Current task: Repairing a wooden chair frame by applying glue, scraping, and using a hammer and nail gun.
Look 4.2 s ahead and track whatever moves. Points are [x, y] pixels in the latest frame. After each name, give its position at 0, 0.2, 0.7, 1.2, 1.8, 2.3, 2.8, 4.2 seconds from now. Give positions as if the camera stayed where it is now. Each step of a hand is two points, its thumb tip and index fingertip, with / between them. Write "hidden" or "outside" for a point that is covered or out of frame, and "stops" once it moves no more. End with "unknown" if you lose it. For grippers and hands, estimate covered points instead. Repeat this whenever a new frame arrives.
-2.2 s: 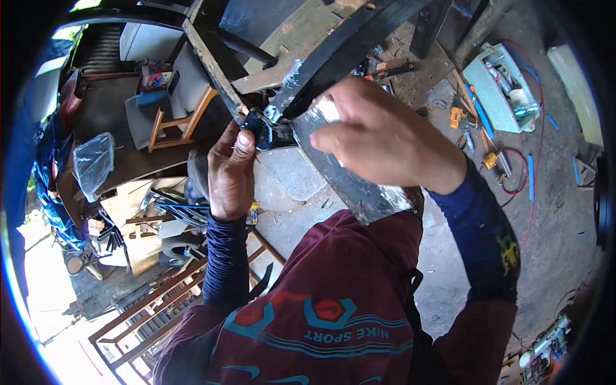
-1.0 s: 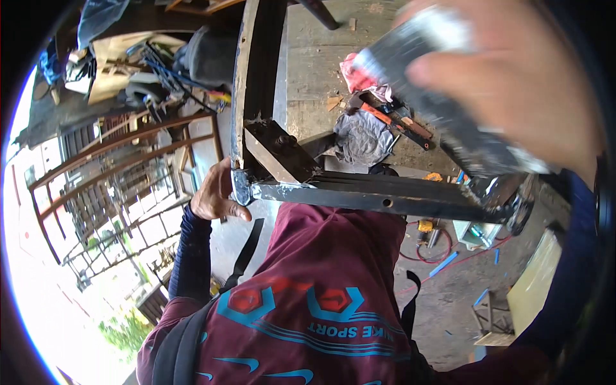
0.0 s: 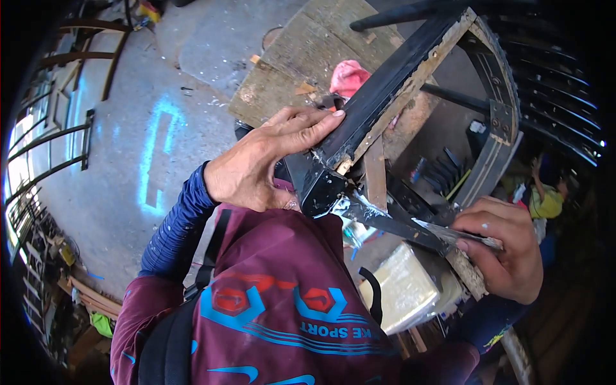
flat metal scraper blade: [460, 236] [453, 216] [382, 265] [402, 141] stops
left hand: [305, 206]/[342, 113] [302, 212]/[342, 117] [212, 128]/[206, 103] [277, 192]/[244, 143] [283, 139]/[346, 72] [343, 81]/[366, 44] [283, 101]/[342, 79] [374, 198]/[324, 107]
right hand: [462, 243]/[460, 224] [475, 240]/[488, 218] [379, 252]/[381, 250] [406, 137]/[405, 133] [460, 187]/[458, 163] [474, 209]/[463, 184] [474, 215]/[463, 187] [472, 211]/[462, 183]

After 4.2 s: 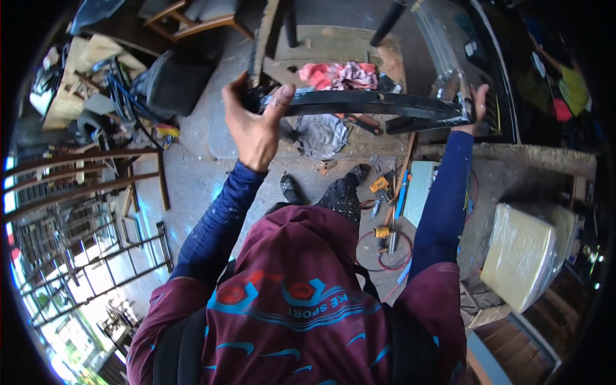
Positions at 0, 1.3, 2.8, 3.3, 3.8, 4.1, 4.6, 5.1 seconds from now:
black wooden chair frame: [361, 103] [367, 102] [360, 98] [340, 100] [336, 102] [337, 103] [330, 102] [348, 101]
left hand: [298, 90]/[245, 78] [282, 92]/[241, 78] [296, 94]/[241, 67] [261, 84]/[247, 66] [260, 83]/[252, 63] [251, 95]/[249, 67] [291, 100]/[252, 70] [273, 90]/[243, 75]
right hand: [486, 87]/[458, 75] [407, 143]/[428, 133] [429, 124]/[446, 106] [339, 122]/[333, 109] [291, 92]/[290, 97] [294, 91]/[293, 95] [303, 89]/[293, 94] [286, 90]/[277, 95]

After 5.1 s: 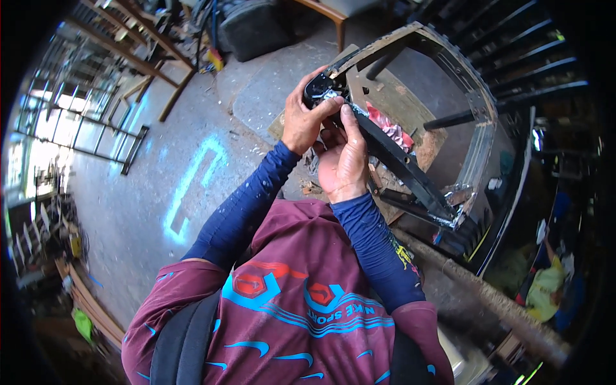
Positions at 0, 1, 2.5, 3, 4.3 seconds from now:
black wooden chair frame: [390, 154] [376, 134] [382, 156] stops
claw hammer with orange and black handle: [372, 172] [372, 172] hidden [452, 151] [418, 166]
left hand: [341, 101]/[327, 71] [335, 129]/[298, 92] [366, 119]/[311, 88] [375, 121]/[302, 88] [370, 117]/[308, 85]
right hand: [350, 109]/[337, 107] [380, 147]/[385, 134] [355, 177]/[359, 168] [454, 178]/[450, 145] [422, 174]/[413, 143]

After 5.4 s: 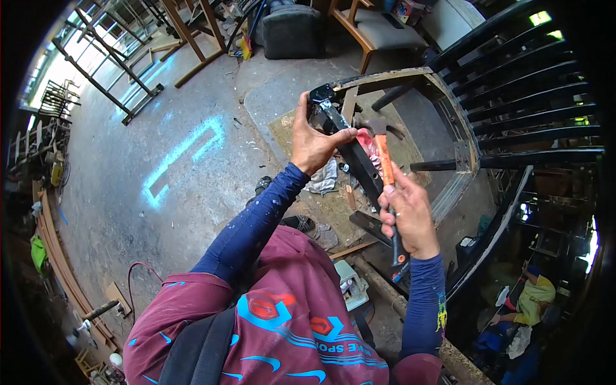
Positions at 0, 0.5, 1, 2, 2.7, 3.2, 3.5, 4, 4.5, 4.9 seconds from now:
black wooden chair frame: [361, 166] [362, 167] [361, 166] [353, 139] [361, 80] [381, 76] [371, 78] [355, 153] [368, 173] [368, 172]
claw hammer with orange and black handle: [388, 178] [389, 148] [389, 240] hidden hidden hidden hidden hidden [338, 169] [338, 169]
yellow pneumatic nail gun: hidden hidden hidden [273, 281] [273, 281] [270, 277] [287, 288] [328, 307] [375, 257] [356, 240]
left hand: [355, 132]/[312, 96] [355, 133]/[312, 93] [355, 132]/[312, 96] [315, 122]/[322, 89] [309, 35]/[324, 16] [321, 46]/[337, 29] [300, 50]/[309, 34] [327, 109]/[325, 80] [355, 130]/[310, 95] [358, 129]/[308, 92]
right hand: [387, 185]/[391, 163] [387, 151]/[394, 132] [383, 259]/[385, 230] [322, 173]/[334, 168] [249, 279]/[253, 285] [253, 270]/[265, 280] [271, 281]/[283, 286] [324, 302]/[332, 296] [335, 267]/[343, 250] [328, 237]/[343, 230]

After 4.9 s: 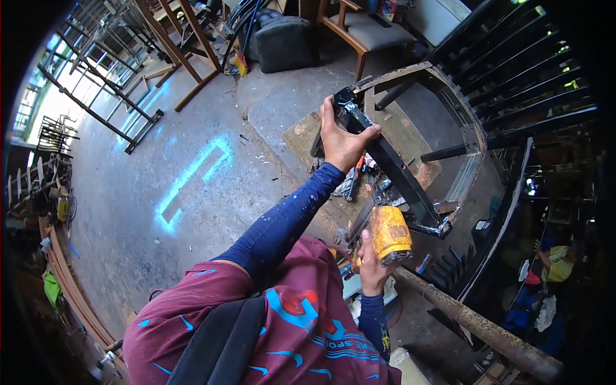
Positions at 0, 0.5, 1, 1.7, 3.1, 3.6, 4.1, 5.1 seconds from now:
yellow pneumatic nail gun: [388, 232] [387, 231] [441, 154] [411, 114] [410, 107] [410, 105] [407, 101] [411, 268]
left hand: [379, 127]/[326, 97] [377, 124]/[334, 97] [381, 128]/[339, 97] [379, 125]/[337, 96] [380, 123]/[334, 95] [377, 122]/[334, 95] [378, 123]/[332, 95] [373, 125]/[328, 98]
right hand: [363, 233]/[375, 225] [362, 235]/[376, 228] [419, 181]/[433, 139] [414, 146]/[403, 113] [415, 137]/[401, 116] [416, 131]/[406, 119] [414, 128]/[406, 115] [394, 292]/[408, 273]

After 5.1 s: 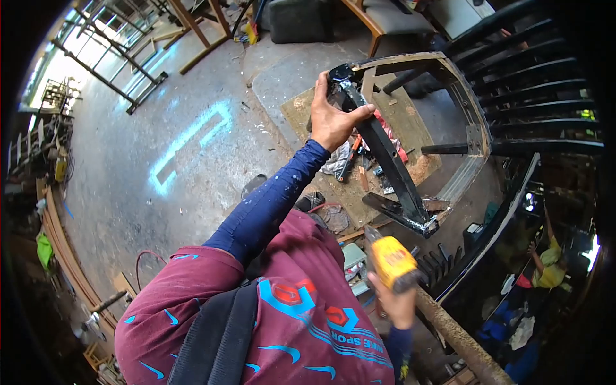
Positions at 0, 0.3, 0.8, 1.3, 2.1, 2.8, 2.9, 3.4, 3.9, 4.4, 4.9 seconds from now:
black wooden chair frame: [385, 154] [385, 154] [391, 156] [391, 157] [393, 157] [389, 156] [388, 154] [378, 143] [369, 131] [389, 156] [379, 139]
yellow pneumatic nail gun: [392, 261] [352, 231] [326, 208] [327, 207] [322, 201] [304, 193] [298, 187] [281, 173] [280, 162] [286, 190] [269, 149]
left hand: [371, 107]/[327, 73] [373, 108]/[330, 74] [376, 109]/[331, 72] [376, 107]/[330, 72] [369, 101]/[333, 68] [308, 74]/[381, 113] [310, 70]/[380, 116] [398, 158]/[439, 163] [367, 151]/[412, 177] [326, 56]/[359, 132] [338, 72]/[364, 128]
right hand: [369, 282]/[387, 265] [329, 231]/[349, 225] [303, 205]/[317, 205] [310, 206]/[325, 201] [301, 209]/[315, 208] [290, 202]/[301, 190] [276, 188]/[298, 188] [262, 149]/[280, 152] [260, 147]/[276, 145] [274, 179]/[281, 184] [264, 123]/[258, 126]

